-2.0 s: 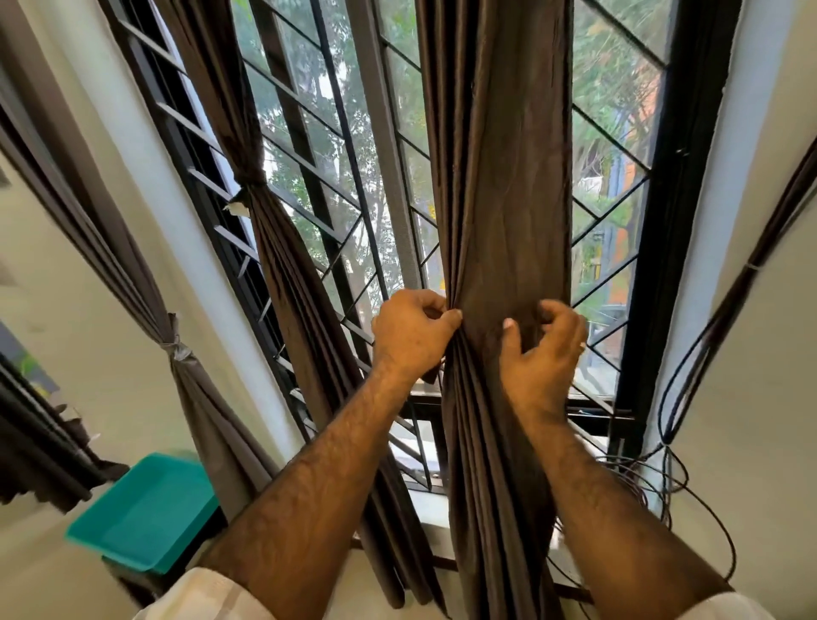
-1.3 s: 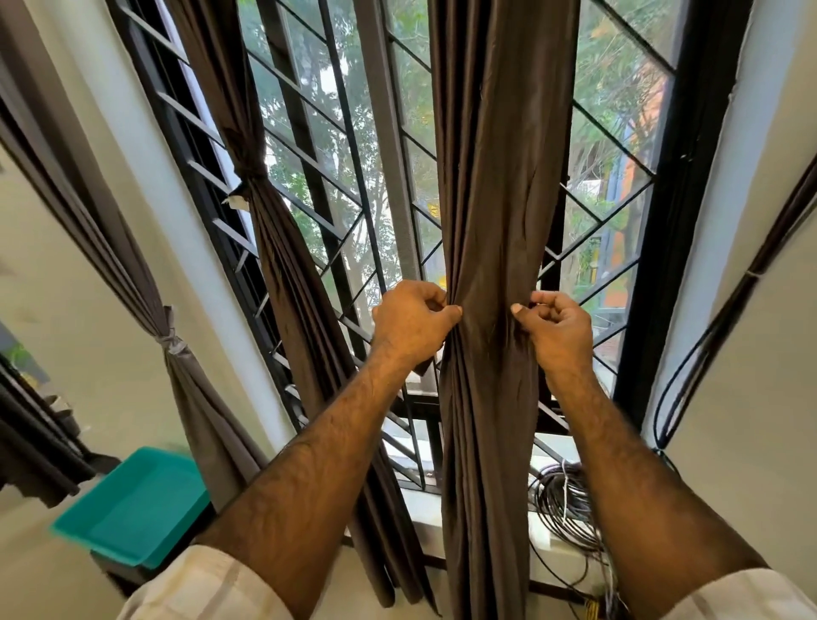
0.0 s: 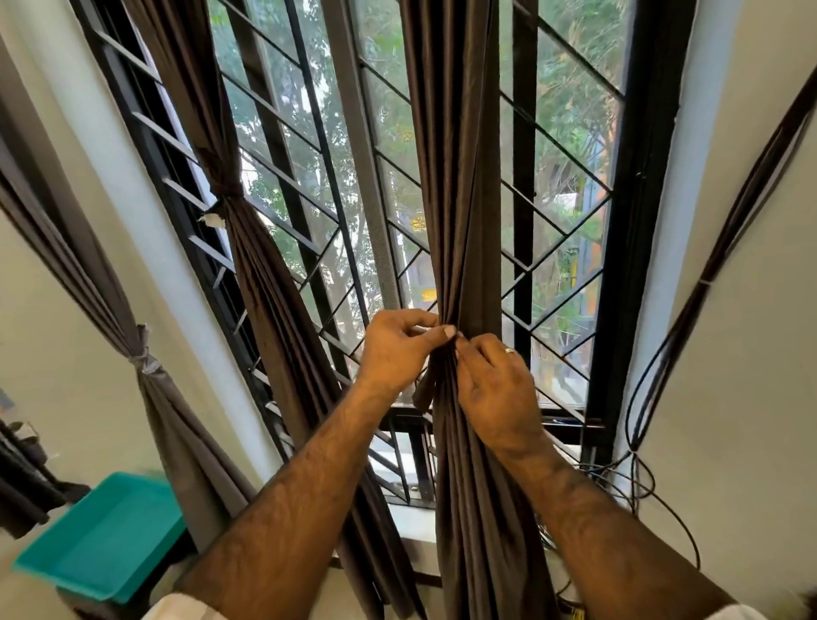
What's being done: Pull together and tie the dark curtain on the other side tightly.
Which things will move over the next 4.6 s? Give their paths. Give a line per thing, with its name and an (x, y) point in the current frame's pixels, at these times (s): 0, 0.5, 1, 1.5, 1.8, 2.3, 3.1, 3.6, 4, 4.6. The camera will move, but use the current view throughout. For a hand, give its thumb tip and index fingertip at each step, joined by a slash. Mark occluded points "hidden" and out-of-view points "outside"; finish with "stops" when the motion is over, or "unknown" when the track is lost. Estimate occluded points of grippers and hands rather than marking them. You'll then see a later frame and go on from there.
dark brown curtain: (466, 326) (456, 326) (453, 325) (451, 330) (448, 330) (411, 327) (415, 323) (419, 318) (428, 316) (427, 317)
dark fabric tieback: (425, 386) (408, 377) (413, 392) (397, 381) (388, 375) (380, 371) (366, 364) (382, 363) (395, 362) (396, 353)
left hand: (450, 328)/(447, 329) (435, 325)/(427, 336) (442, 314)/(430, 329) (444, 318)/(433, 325) (423, 322)/(414, 328) (402, 318)/(393, 325) (394, 322)/(386, 328) (406, 310)/(399, 317) (423, 309)/(417, 320) (415, 309)/(408, 312)
right hand: (466, 357)/(462, 334) (483, 334)/(483, 321) (461, 335)/(466, 328) (443, 364)/(440, 340) (491, 335)/(499, 312) (420, 352)/(422, 328) (446, 330)/(462, 311) (445, 334)/(442, 323) (434, 347)/(428, 322) (440, 312)/(441, 311)

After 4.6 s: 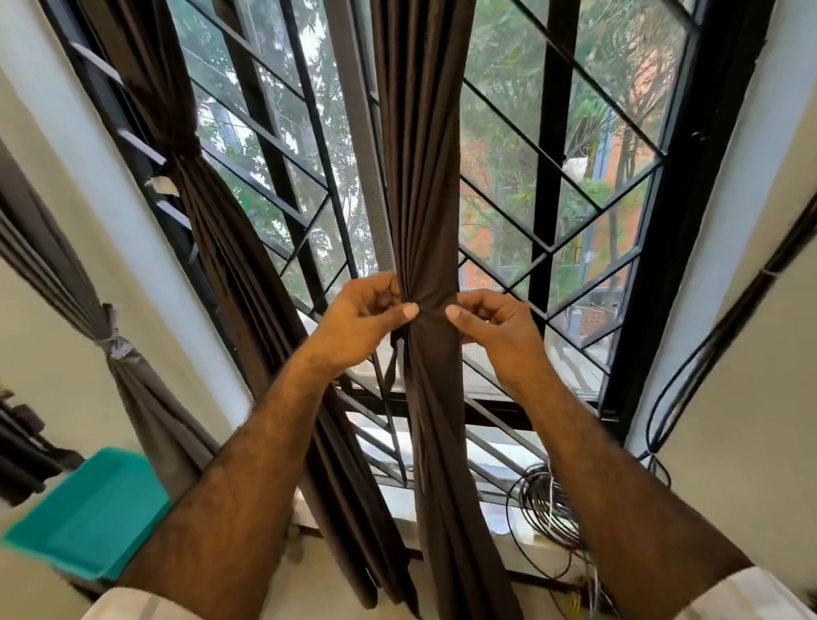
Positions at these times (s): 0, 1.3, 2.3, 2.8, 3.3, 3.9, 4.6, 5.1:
dark brown curtain: (431, 313) (430, 307) (434, 299) (435, 303) (435, 311) (442, 323) (478, 321) (487, 290)
dark fabric tieback: (393, 358) (401, 360) (390, 347) (399, 362) (446, 332) (471, 350) (513, 341) (522, 268)
left hand: (417, 304)/(408, 306) (431, 300)/(429, 301) (413, 300)/(428, 295) (423, 295)/(402, 295) (402, 323)/(415, 312) (434, 337)/(428, 331) (499, 320)/(484, 310) (505, 268)/(496, 269)
right hand: (448, 308)/(449, 306) (454, 342)/(431, 316) (457, 319)/(450, 311) (443, 321)/(447, 317) (460, 331)/(446, 316) (452, 325)/(448, 319) (480, 350)/(498, 318) (513, 319)/(510, 303)

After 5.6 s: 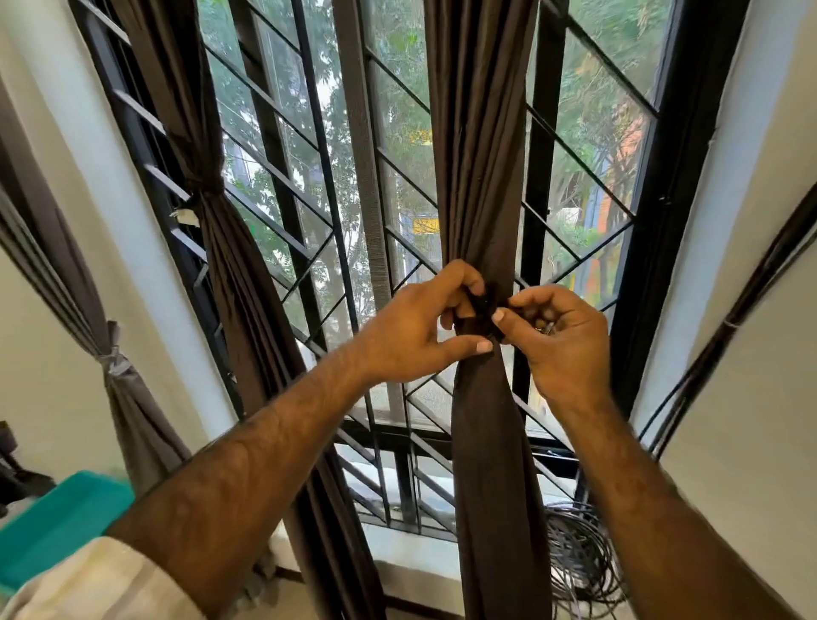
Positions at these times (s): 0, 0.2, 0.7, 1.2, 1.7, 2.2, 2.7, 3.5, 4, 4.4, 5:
dark brown curtain: (480, 322) (469, 323) (466, 337) (457, 332) (474, 332) (473, 334) (474, 340) (476, 341) (486, 328) (479, 332) (478, 332)
dark fabric tieback: (480, 322) (479, 322) (468, 342) (458, 333) (476, 331) (475, 337) (473, 342) (478, 344) (490, 325) (489, 333) (478, 333)
left hand: (485, 342)/(473, 293) (474, 308)/(466, 297) (455, 334)/(451, 326) (445, 335)/(459, 318) (458, 333)/(449, 328) (459, 338)/(461, 330) (450, 341)/(454, 340) (452, 345)/(460, 337) (466, 328)/(467, 323) (471, 325)/(453, 347) (457, 351)/(453, 356)
right hand: (498, 314)/(511, 305) (481, 313)/(505, 297) (485, 336)/(483, 318) (474, 337)/(479, 327) (486, 334)/(494, 325) (491, 341)/(487, 324) (479, 342)/(481, 340) (485, 340)/(473, 332) (499, 312)/(484, 309) (496, 330)/(483, 335) (500, 293)/(492, 291)

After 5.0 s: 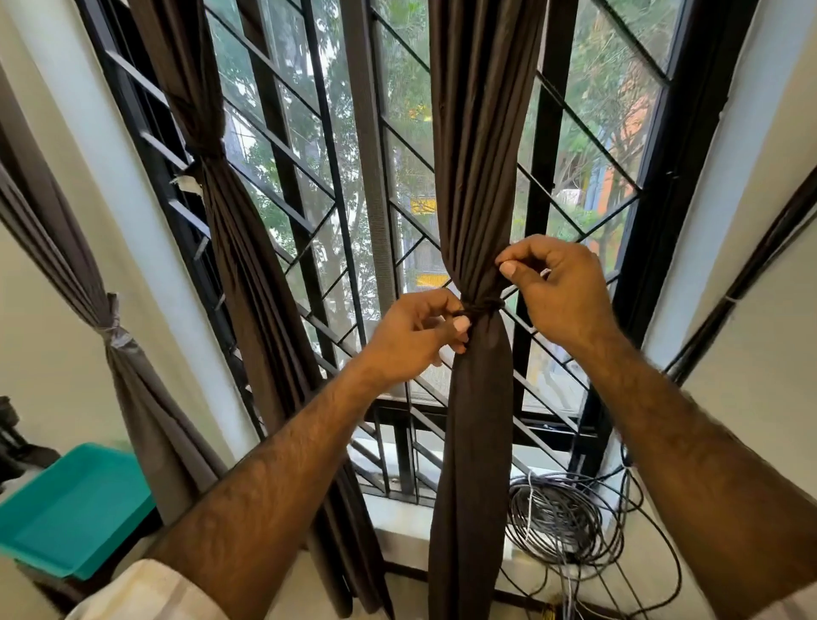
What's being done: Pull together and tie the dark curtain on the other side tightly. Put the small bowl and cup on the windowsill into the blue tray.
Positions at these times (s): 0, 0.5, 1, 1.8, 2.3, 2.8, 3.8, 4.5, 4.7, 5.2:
dark brown curtain: (481, 304) (471, 301) (470, 308) (470, 312) (479, 311) (557, 579) stops
dark fabric tieback: (481, 306) (473, 302) (472, 309) (468, 314) (481, 306) (498, 298) hidden hidden hidden hidden
small white bowl: hidden hidden hidden hidden hidden hidden hidden (476, 529) (474, 527) (443, 524)
left hand: (462, 320)/(457, 325) (458, 306)/(451, 314) (464, 318)/(458, 324) (455, 324)/(452, 348) (461, 363)/(454, 377) (390, 470)/(379, 481) (395, 500)/(392, 506) (452, 526)/(451, 528) (447, 525)/(445, 526) (418, 526)/(416, 528)
right hand: (507, 262)/(498, 260) (486, 317)/(474, 291) (487, 296)/(482, 288) (487, 273)/(486, 265) (498, 293)/(510, 281) (428, 447)/(433, 454) (416, 511)/(418, 512) (467, 542)/(476, 536) (465, 541)/(468, 541) (431, 543)/(438, 545)

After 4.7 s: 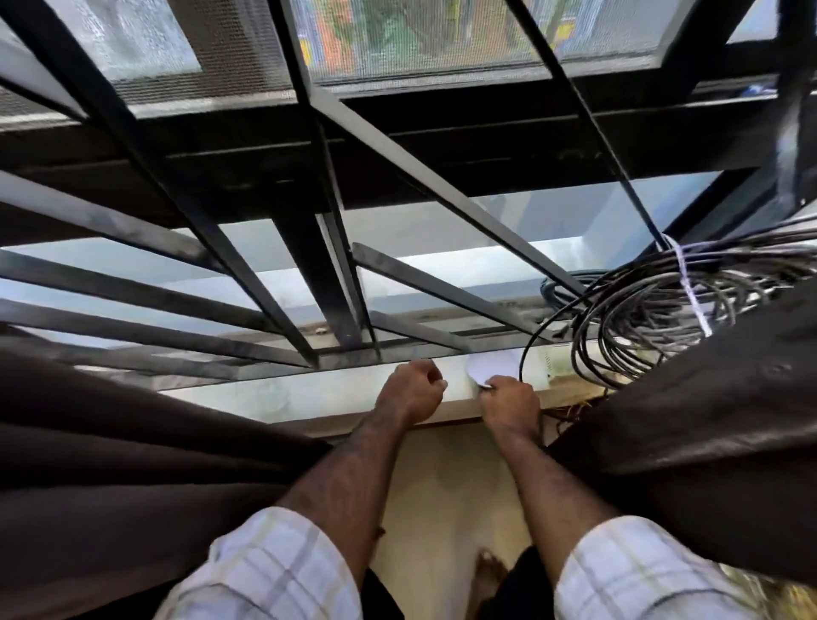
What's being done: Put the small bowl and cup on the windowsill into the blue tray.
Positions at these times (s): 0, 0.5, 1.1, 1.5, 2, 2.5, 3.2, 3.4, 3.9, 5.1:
small white bowl: (493, 368) (493, 433) outside hidden hidden outside outside outside outside outside
left hand: (447, 381)/(441, 383) (429, 458)/(421, 458) unknown
right hand: (484, 396)/(485, 392) (479, 492)/(487, 476) unknown

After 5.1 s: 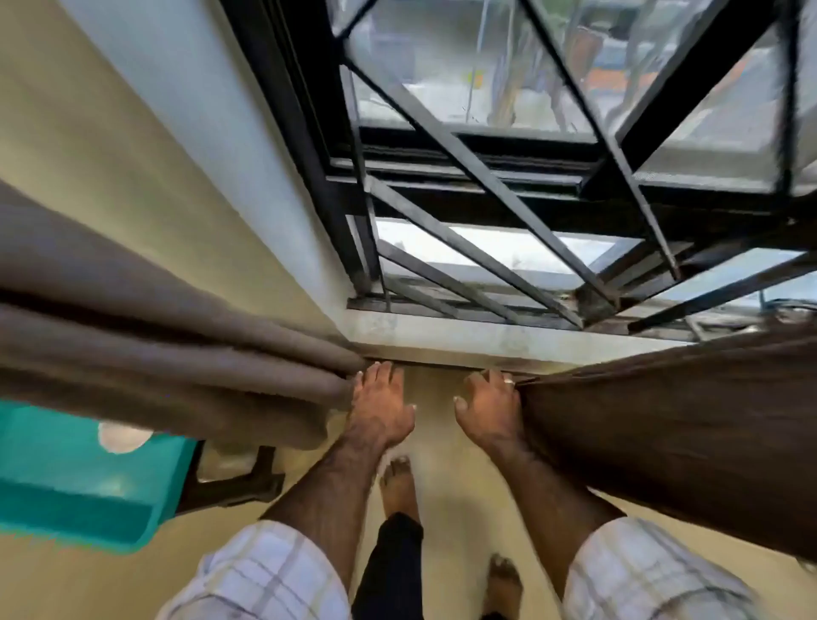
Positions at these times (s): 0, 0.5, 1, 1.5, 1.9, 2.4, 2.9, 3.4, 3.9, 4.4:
clear glass cup: (516, 340) (516, 340) (473, 357) (462, 383) (470, 467) outside outside outside outside (12, 407)
clear glass cup: (380, 329) (380, 329) (380, 327) (384, 365) (358, 478) outside outside outside outside outside
left hand: (417, 402)/(399, 364) (420, 368)/(409, 343) (390, 343)/(380, 329) (394, 375)/(388, 373) (395, 485)/(352, 523) outside outside outside outside outside
right hand: (456, 401)/(470, 387) (500, 353)/(518, 342) (472, 371)/(475, 369) (449, 396)/(461, 394) (448, 488)/(475, 462) outside outside outside outside/(13, 441) (9, 450)/(51, 404)

